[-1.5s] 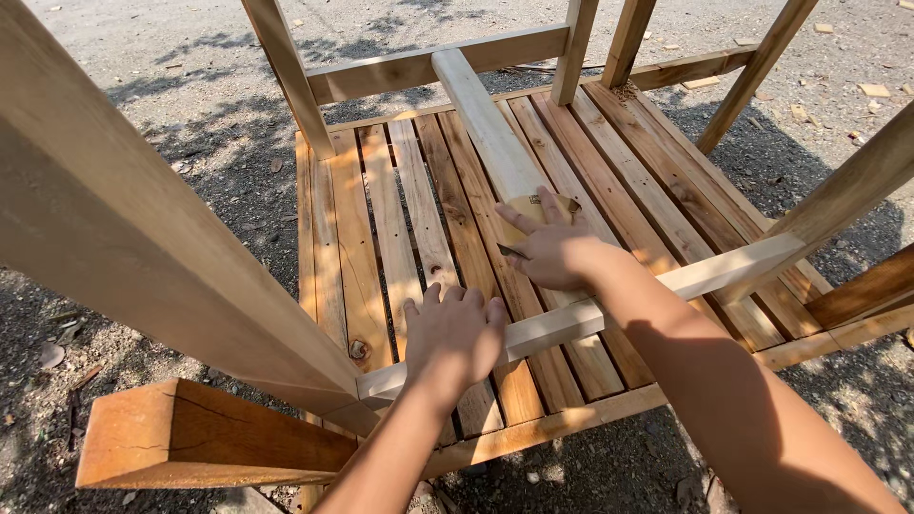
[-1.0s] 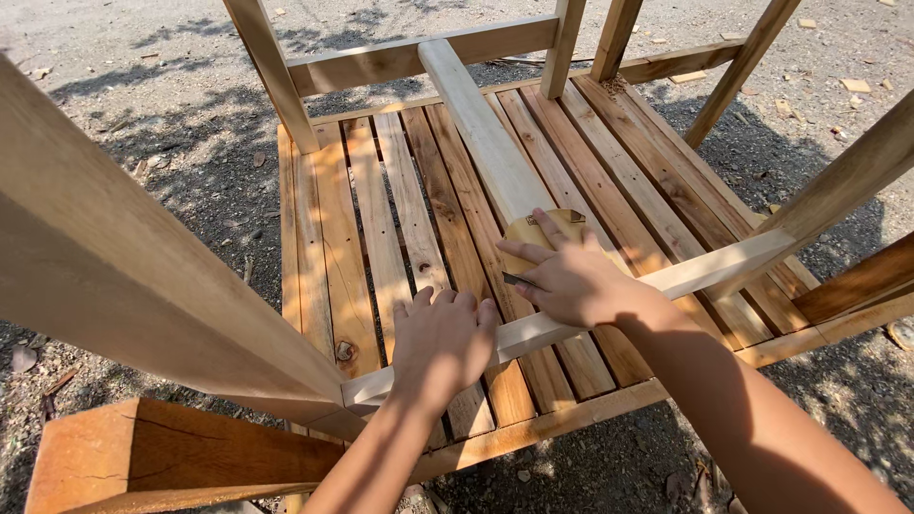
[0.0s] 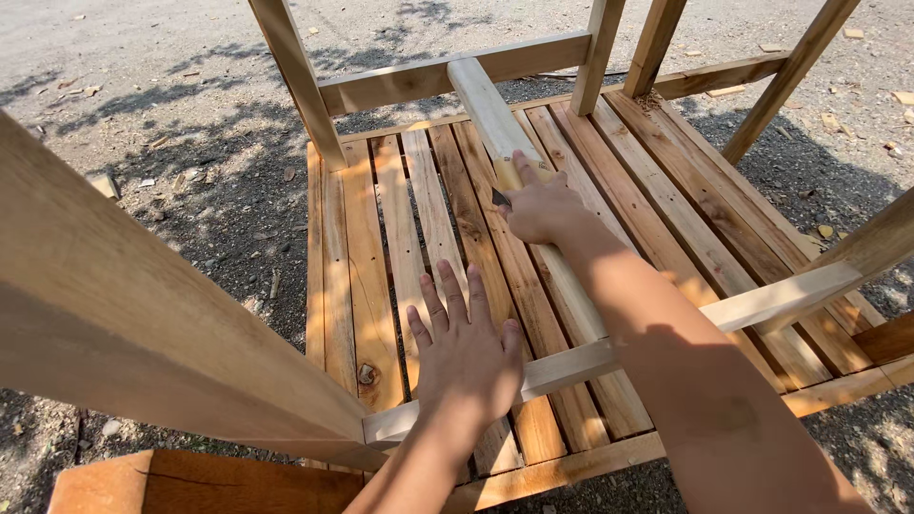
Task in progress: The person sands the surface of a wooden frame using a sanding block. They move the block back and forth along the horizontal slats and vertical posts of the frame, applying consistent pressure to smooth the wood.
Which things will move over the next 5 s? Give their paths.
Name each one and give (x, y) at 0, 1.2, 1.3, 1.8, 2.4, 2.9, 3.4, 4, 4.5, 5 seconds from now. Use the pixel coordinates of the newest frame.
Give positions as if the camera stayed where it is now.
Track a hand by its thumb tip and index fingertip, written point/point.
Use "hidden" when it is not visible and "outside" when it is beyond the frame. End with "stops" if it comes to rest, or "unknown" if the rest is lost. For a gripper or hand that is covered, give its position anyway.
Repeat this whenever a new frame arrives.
sandpaper sheet with tan backing: (520, 177) (566, 242) (548, 210) (568, 251) (493, 144) (547, 235) (518, 190) (563, 270) (739, 291) (722, 303)
left hand: (508, 321)/(464, 268) (524, 283)/(483, 233) (522, 282)/(482, 233) (517, 287)/(478, 239) (498, 291)/(463, 243) (492, 289)/(460, 246) (500, 295)/(471, 251) (494, 286)/(470, 245) (527, 302)/(527, 261) (639, 350)/(613, 321)
right hand: (502, 208)/(502, 199) (550, 286)/(539, 267) (529, 246)/(527, 230) (556, 294)/(541, 278) (483, 174)/(479, 165) (536, 282)/(528, 271) (497, 227)/(494, 205) (564, 319)/(561, 301) (719, 310)/(719, 253) (715, 299)/(724, 252)

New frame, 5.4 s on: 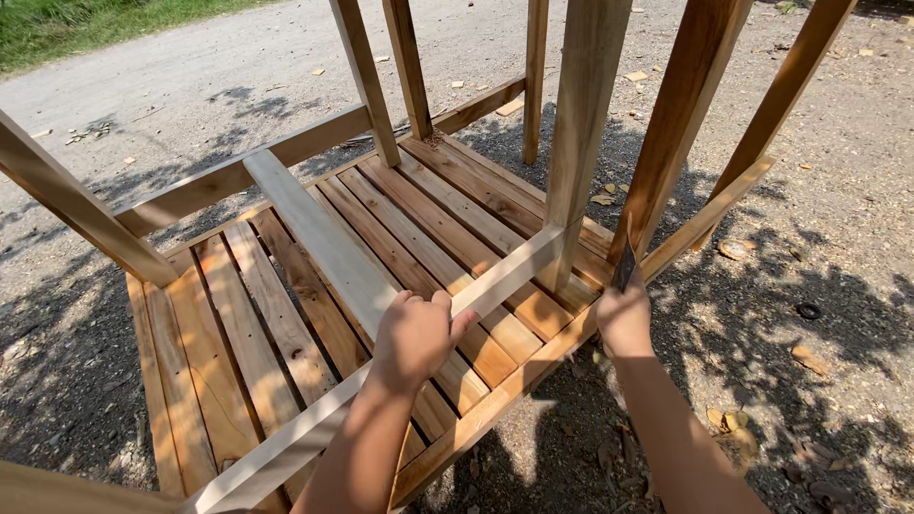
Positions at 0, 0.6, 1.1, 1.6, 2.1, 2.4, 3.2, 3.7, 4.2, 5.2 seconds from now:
sandpaper sheet with tan backing: (626, 264) (579, 250) (586, 235) (604, 206) (593, 225) (593, 190) (577, 196) (561, 245) (576, 227) (571, 182)
left hand: (472, 318)/(436, 320) (521, 272)/(487, 278) (525, 271)/(491, 275) (532, 273)/(502, 267) (527, 277)/(493, 278) (531, 259)/(502, 264) (553, 251)/(533, 242) (546, 246)/(531, 253) (532, 220)/(528, 214) (530, 191)/(501, 151)
right hand: (611, 283)/(624, 246) (566, 250)/(557, 232) (576, 244)/(563, 214) (584, 227)/(580, 202) (572, 240)/(586, 190) (573, 224)/(559, 193) (562, 233)/(550, 200) (554, 239)/(551, 203) (561, 216)/(580, 186) (533, 210)/(536, 175)

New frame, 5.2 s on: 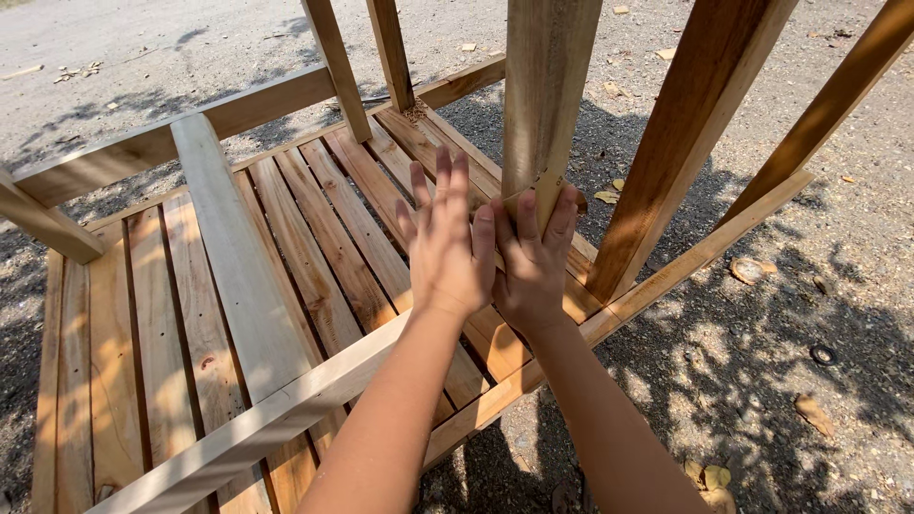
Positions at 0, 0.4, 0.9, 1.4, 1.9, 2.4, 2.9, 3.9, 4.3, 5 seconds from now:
sandpaper sheet with tan backing: (540, 203) (546, 205) (587, 177) (576, 201) (570, 137) (582, 105) (563, 226) (545, 150) (542, 176) (538, 184)
left hand: (485, 210)/(455, 155) (475, 200)/(441, 149) (483, 211)/(445, 156) (477, 206)/(440, 160) (474, 208)/(443, 166) (472, 205)/(442, 167) (473, 206)/(443, 168) stops
right hand: (491, 232)/(497, 190) (492, 231)/(495, 180) (516, 224)/(483, 175) (552, 257)/(498, 204) (518, 225)/(500, 166) (526, 215)/(503, 149) (518, 237)/(488, 186) (510, 187)/(564, 134) (494, 205)/(557, 159) (499, 224)/(552, 176)

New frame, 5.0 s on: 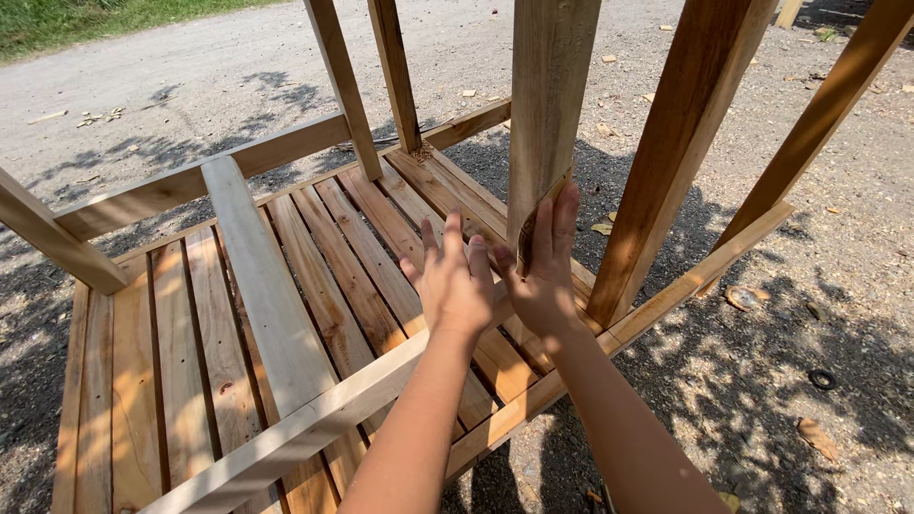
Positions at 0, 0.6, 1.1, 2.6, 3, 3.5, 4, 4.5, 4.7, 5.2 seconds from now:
sandpaper sheet with tan backing: (537, 217) (529, 216) (547, 185) (544, 309) (535, 302) (546, 294) (577, 260) (577, 223) (567, 285) (568, 280)
left hand: (476, 240)/(452, 209) (478, 238)/(458, 212) (476, 236)/(457, 210) (480, 241)/(467, 221) (479, 242)/(465, 224) (482, 243)/(469, 227) (488, 245)/(480, 233) (489, 242)/(479, 227) (486, 241)/(475, 226) (479, 242)/(476, 236)
right hand: (502, 254)/(549, 210) (488, 243)/(528, 196) (530, 213)/(570, 161) (529, 298)/(550, 277) (545, 277)/(551, 258) (533, 303)/(553, 274) (563, 266)/(554, 268) (559, 251)/(557, 252) (557, 266)/(558, 271) (553, 268)/(552, 263)

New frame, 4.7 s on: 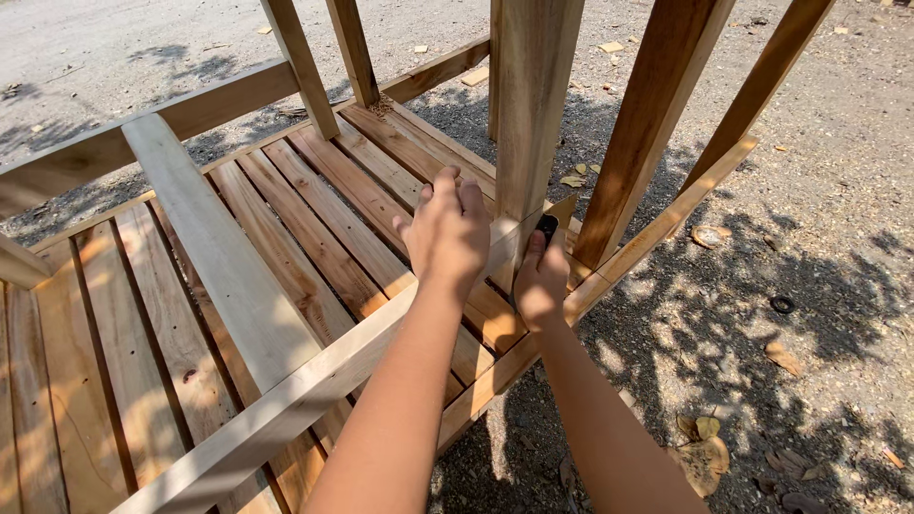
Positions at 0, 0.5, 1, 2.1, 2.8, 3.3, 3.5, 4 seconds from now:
sandpaper sheet with tan backing: (550, 228) (552, 221) (563, 169) (570, 235) (568, 232) (534, 279) (536, 276) (550, 279)
left hand: (466, 184)/(452, 171) (458, 186)/(452, 182) (465, 183)/(450, 170) (553, 224)/(552, 210) (535, 256)/(536, 230) (509, 276)/(522, 244) (508, 241)/(507, 230) (493, 216)/(474, 192)
right hand: (539, 209)/(539, 215) (536, 210)/(533, 206) (550, 190)/(543, 183) (583, 222)/(570, 221) (573, 222)/(563, 224) (544, 221)/(526, 238) (531, 224)/(525, 237) (535, 232)/(529, 235)

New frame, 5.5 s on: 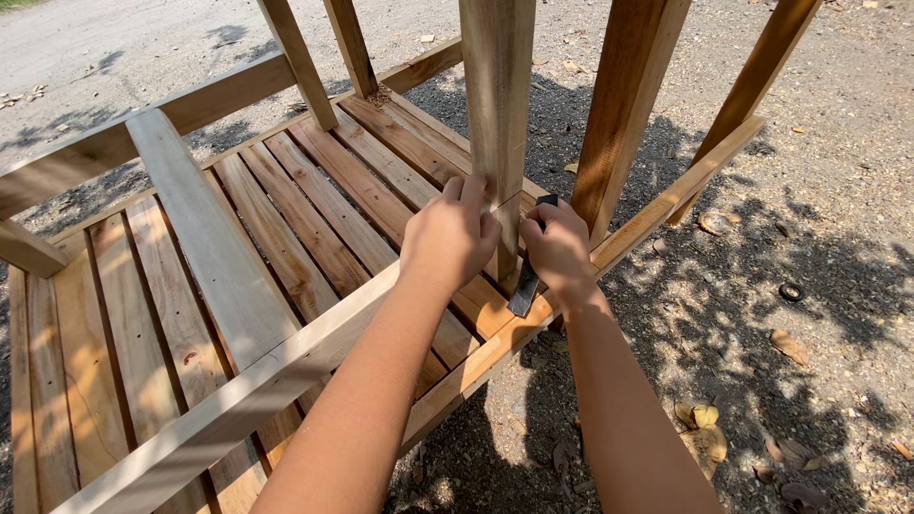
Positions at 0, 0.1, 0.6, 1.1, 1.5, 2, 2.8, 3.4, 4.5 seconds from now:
sandpaper sheet with tan backing: (530, 264) (530, 262) (538, 255) (548, 243) (545, 241) (532, 252) (533, 240) (572, 159) (514, 223)
left hand: (486, 218)/(480, 182) (487, 219)/(483, 185) (490, 230)/(505, 199) (518, 232)/(523, 210) (528, 227)/(526, 207) (449, 183)/(443, 164) (476, 191)/(454, 175) (475, 191)/(462, 174) (477, 195)/(465, 178)
right hand: (524, 221)/(528, 221) (526, 221)/(528, 224) (540, 221)/(548, 217) (549, 218)/(548, 211) (541, 209)/(544, 201) (520, 215)/(525, 213) (529, 214)/(524, 205) (557, 166)/(615, 95) (511, 240)/(523, 188)

